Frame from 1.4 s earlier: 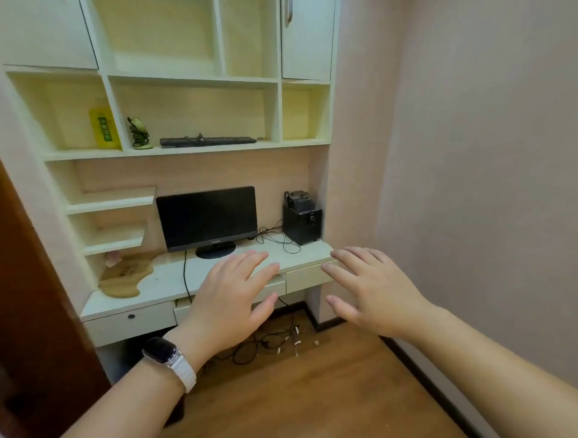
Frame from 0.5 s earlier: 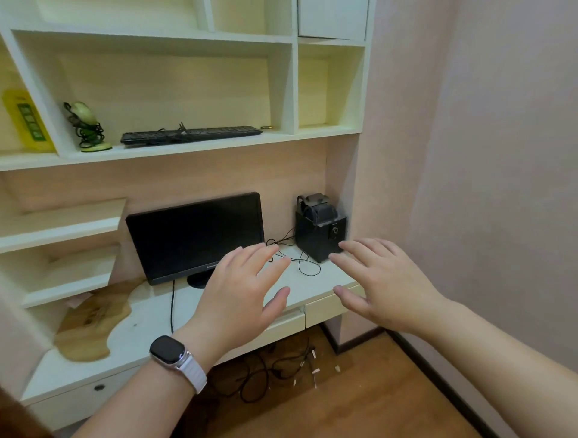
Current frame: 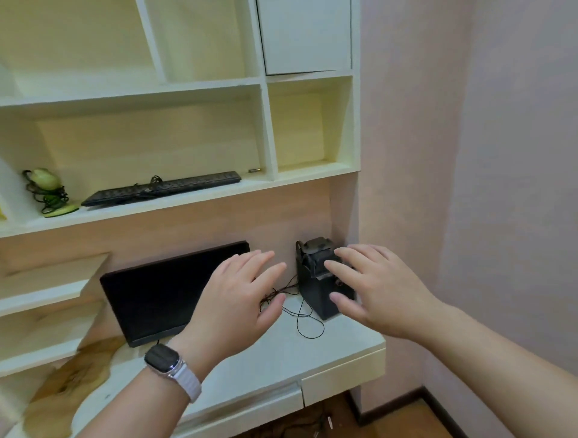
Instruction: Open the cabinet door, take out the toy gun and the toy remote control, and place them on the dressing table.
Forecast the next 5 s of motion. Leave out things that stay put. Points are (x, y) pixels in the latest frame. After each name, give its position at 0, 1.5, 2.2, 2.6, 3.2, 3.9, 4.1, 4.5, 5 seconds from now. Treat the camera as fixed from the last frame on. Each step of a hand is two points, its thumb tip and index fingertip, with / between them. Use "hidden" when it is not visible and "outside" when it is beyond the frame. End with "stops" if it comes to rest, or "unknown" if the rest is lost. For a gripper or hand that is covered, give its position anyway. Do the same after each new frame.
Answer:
white cabinet door with metal handle: (305, 34) outside outside outside outside outside stops
white and purple toy bubble gun: hidden hidden hidden (280, 57) (280, 57) (280, 57) (280, 57) (284, 55) (284, 36)
white and red toy remote control: hidden hidden hidden (273, 70) (273, 70) (275, 72) (276, 72) (277, 73) (283, 75)
left hand: (278, 295)/(277, 269) (267, 104)/(266, 84) (268, 103)/(268, 84) (274, 103)/(273, 82) (293, 99)/(290, 80) (290, 84)/(282, 83) (290, 69)/(282, 69) (284, 64)/(275, 61) (275, 68)/(270, 67)
right hand: (335, 294)/(334, 266) (263, 69)/(260, 50) (271, 72)/(270, 52) (293, 63)/(294, 41) (400, 44)/(402, 28) (333, 60)/(339, 48) (308, 49)/(308, 35) (292, 60)/(302, 58) (296, 49)/(295, 58)

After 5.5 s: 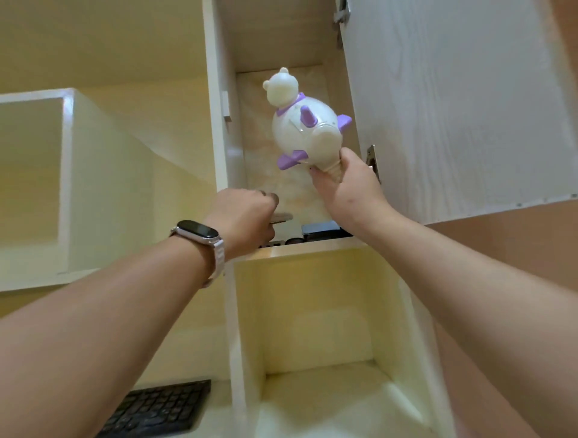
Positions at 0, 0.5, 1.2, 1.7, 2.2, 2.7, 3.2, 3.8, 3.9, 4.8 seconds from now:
white and purple toy bubble gun: (307, 132) (366, 166) outside hidden hidden hidden hidden hidden hidden hidden
white and red toy remote control: (280, 218) (254, 243) outside outside hidden hidden hidden hidden hidden hidden
left hand: (267, 216)/(260, 211) (234, 264)/(228, 268) outside unknown
right hand: (315, 167)/(321, 168) (359, 220)/(360, 230) outside unknown

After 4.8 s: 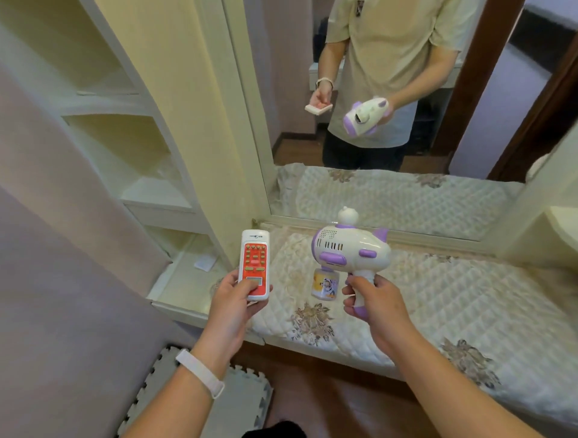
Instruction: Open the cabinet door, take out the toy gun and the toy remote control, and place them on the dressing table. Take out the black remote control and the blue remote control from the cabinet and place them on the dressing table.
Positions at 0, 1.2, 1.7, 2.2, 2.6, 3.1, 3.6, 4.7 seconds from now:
white and purple toy bubble gun: (351, 251) (303, 235) (304, 235) (304, 235) (304, 235) hidden hidden hidden
white and red toy remote control: (255, 265) (273, 245) (270, 248) (270, 248) (270, 248) hidden hidden hidden
left hand: (256, 282)/(255, 270) (273, 251)/(274, 245) (269, 256)/(273, 244) (288, 289)/(277, 277) (253, 365)/(237, 354) outside unknown
right hand: (348, 281)/(347, 279) (304, 250)/(303, 255) (316, 251)/(315, 250) (318, 276)/(314, 270) (282, 332)/(269, 317) outside unknown

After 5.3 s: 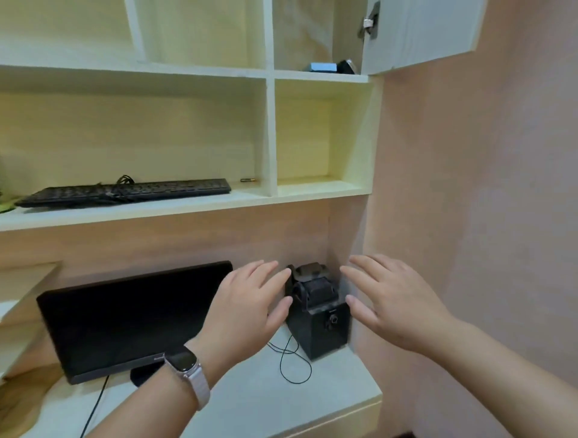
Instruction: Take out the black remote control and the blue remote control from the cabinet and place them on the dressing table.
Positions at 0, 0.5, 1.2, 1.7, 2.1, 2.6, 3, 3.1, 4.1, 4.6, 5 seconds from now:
black remote control: hidden hidden (312, 71) (309, 72) (314, 67) (318, 62) (310, 64) (307, 65) (331, 141) (376, 217) (505, 320)
light blue remote control box: (322, 67) (322, 67) (322, 67) (320, 65) (330, 62) (332, 60) (327, 62) (326, 65) (369, 121) (427, 229) outside
left hand: (285, 300)/(282, 274) (305, 187)/(301, 172) (319, 54)/(318, 43) (301, 66)/(310, 77) (326, 75)/(316, 73) (317, 66)/(314, 59) (303, 72)/(299, 65) (299, 76)/(300, 66) (328, 152)/(328, 148) (371, 225)/(372, 222) (494, 329)/(498, 325)
right hand: (351, 296)/(349, 273) (350, 178)/(349, 165) (331, 57)/(325, 45) (319, 64)/(316, 71) (326, 62)/(325, 58) (328, 69)/(332, 40) (323, 76)/(325, 58) (326, 78)/(329, 61) (368, 143)/(373, 132) (416, 249)/(422, 239) outside

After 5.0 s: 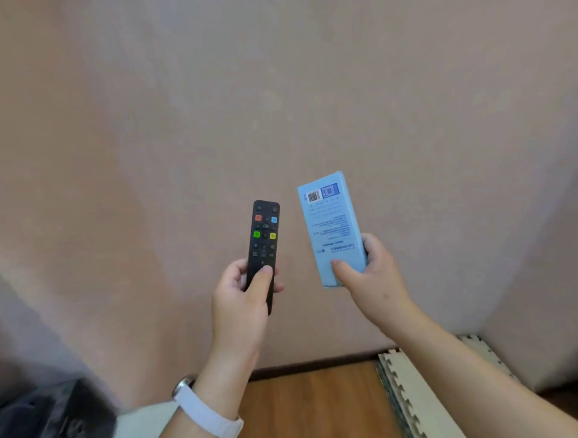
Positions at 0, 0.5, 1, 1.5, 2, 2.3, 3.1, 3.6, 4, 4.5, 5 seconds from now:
black remote control: (263, 253) outside outside outside outside outside outside outside outside outside outside
light blue remote control box: (331, 229) outside outside outside hidden hidden outside outside outside outside outside
left hand: (266, 267)/(267, 261) outside outside outside outside outside outside outside outside outside outside
right hand: (335, 262)/(339, 246) outside outside outside unknown

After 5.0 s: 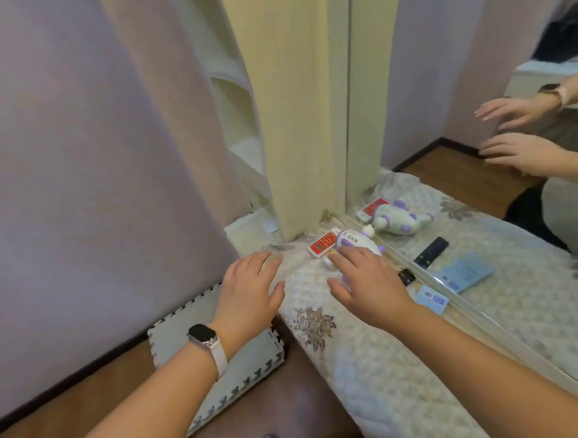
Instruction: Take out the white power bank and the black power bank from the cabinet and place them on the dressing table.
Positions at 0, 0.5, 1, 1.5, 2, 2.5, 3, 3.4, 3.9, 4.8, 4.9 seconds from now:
left hand: (279, 283)/(276, 261) (47, 360)/(50, 334) outside outside outside unknown
right hand: (332, 281)/(335, 265) (125, 319)/(144, 296) outside outside outside outside unknown

